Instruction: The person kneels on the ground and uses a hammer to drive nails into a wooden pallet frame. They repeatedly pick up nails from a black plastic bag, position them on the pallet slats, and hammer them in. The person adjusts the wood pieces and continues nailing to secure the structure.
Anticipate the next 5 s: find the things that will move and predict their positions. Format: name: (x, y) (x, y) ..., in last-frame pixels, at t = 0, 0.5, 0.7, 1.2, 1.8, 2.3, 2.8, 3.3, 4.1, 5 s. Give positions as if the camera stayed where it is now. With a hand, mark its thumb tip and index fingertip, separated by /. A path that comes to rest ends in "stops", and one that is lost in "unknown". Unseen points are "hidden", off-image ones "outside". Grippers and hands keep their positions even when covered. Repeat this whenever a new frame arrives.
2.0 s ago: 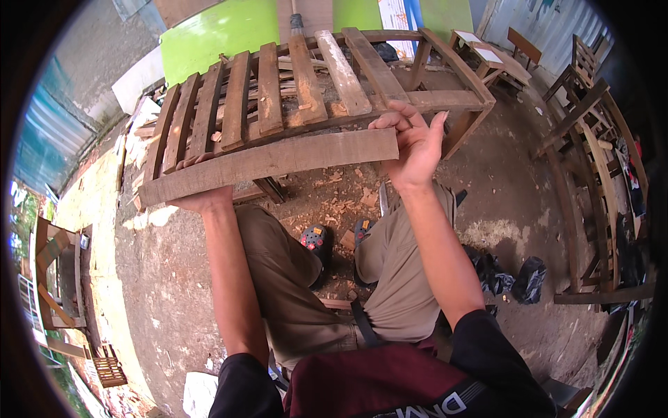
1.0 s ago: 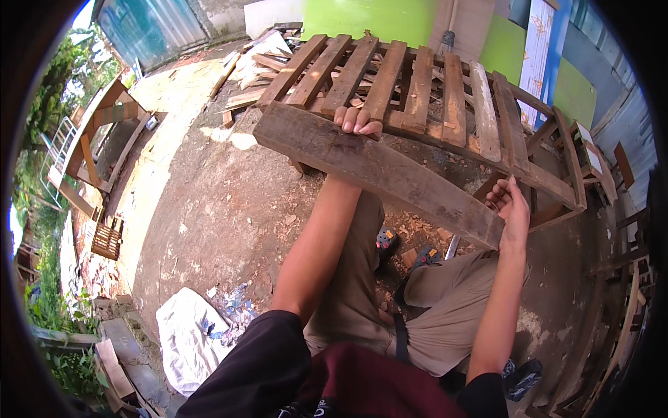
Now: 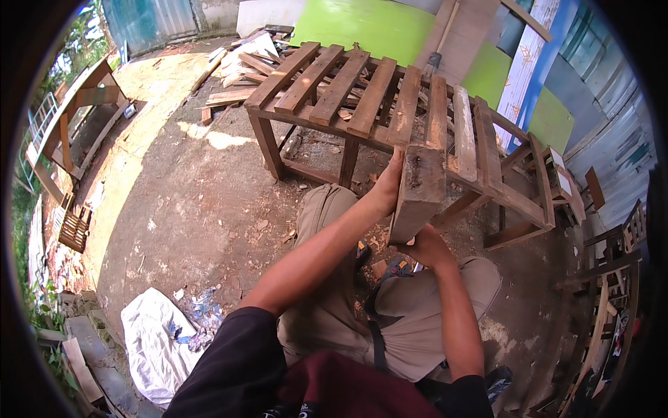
wooden beam with white paint stripe: (417, 196) (418, 189) (412, 193) (398, 192) (401, 207) (416, 213) (432, 224) (435, 138) (443, 153) (447, 155)
claw hammer with wooden handle: hidden hidden hidden hidden hidden hidden hidden (468, 299) (415, 290) (503, 257)
left hand: (402, 150)/(430, 172) (407, 144)/(408, 165) (399, 138)/(409, 161) (358, 119)/(400, 131) (375, 124)/(407, 143) (374, 130)/(384, 136) (394, 136)/(404, 155) (403, 82)/(409, 87) (427, 129)/(419, 146) (481, 174)/(463, 143)
right hand: (394, 249)/(401, 217) (381, 244)/(388, 216) (381, 243)/(388, 214) (383, 241)/(392, 207) (405, 235)/(392, 225) (424, 214)/(402, 214) (458, 198)/(411, 199) (524, 272)/(510, 263) (406, 302)/(414, 305) (491, 276)/(478, 278)

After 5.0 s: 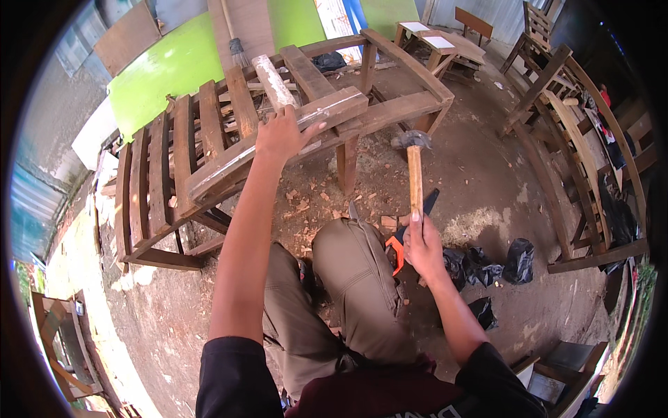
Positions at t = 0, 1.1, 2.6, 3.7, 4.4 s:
claw hammer with wooden handle: (414, 180) (370, 106) (279, 87) (278, 96) (311, 119)
left hand: (322, 126)/(286, 112) (332, 140)/(290, 113) (216, 146)/(214, 150) (212, 148)/(213, 150) (216, 152)/(216, 157)
right hand: (413, 214)/(403, 224) (387, 129)/(392, 149) (301, 140)/(309, 155) (310, 101)/(326, 135) (340, 129)/(356, 162)

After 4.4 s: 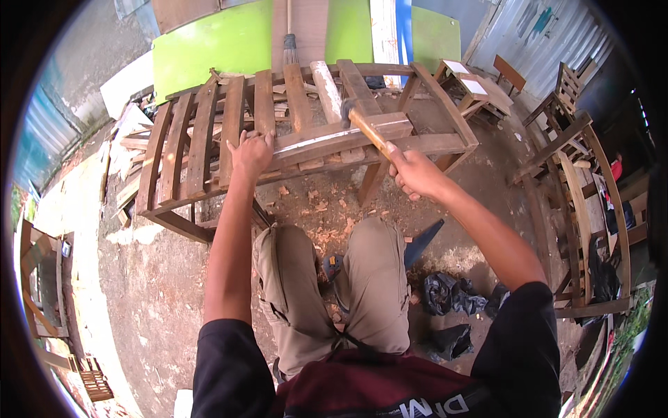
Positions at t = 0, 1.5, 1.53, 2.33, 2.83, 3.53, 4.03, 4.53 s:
wooden beam with white paint stripe: (329, 140) (327, 139) (326, 138) (337, 136) (333, 136) (338, 135) stops
claw hammer with wooden handle: (369, 132) (289, 145) (284, 146) (274, 127) (287, 95) (378, 132) (409, 258) hidden
left hand: (269, 133)/(264, 137) (271, 166)/(247, 138) (271, 166)/(247, 138) (279, 160)/(259, 129) (279, 161)/(257, 131) (278, 158)/(256, 128) (335, 150)/(312, 119) (326, 147)/(303, 114)
right hand: (391, 146)/(396, 177) (308, 161)/(321, 188) (305, 163)/(319, 188) (298, 151)/(314, 167) (303, 133)/(320, 156) (391, 159)/(384, 191) (399, 262)/(399, 273) (385, 280)/(391, 290)

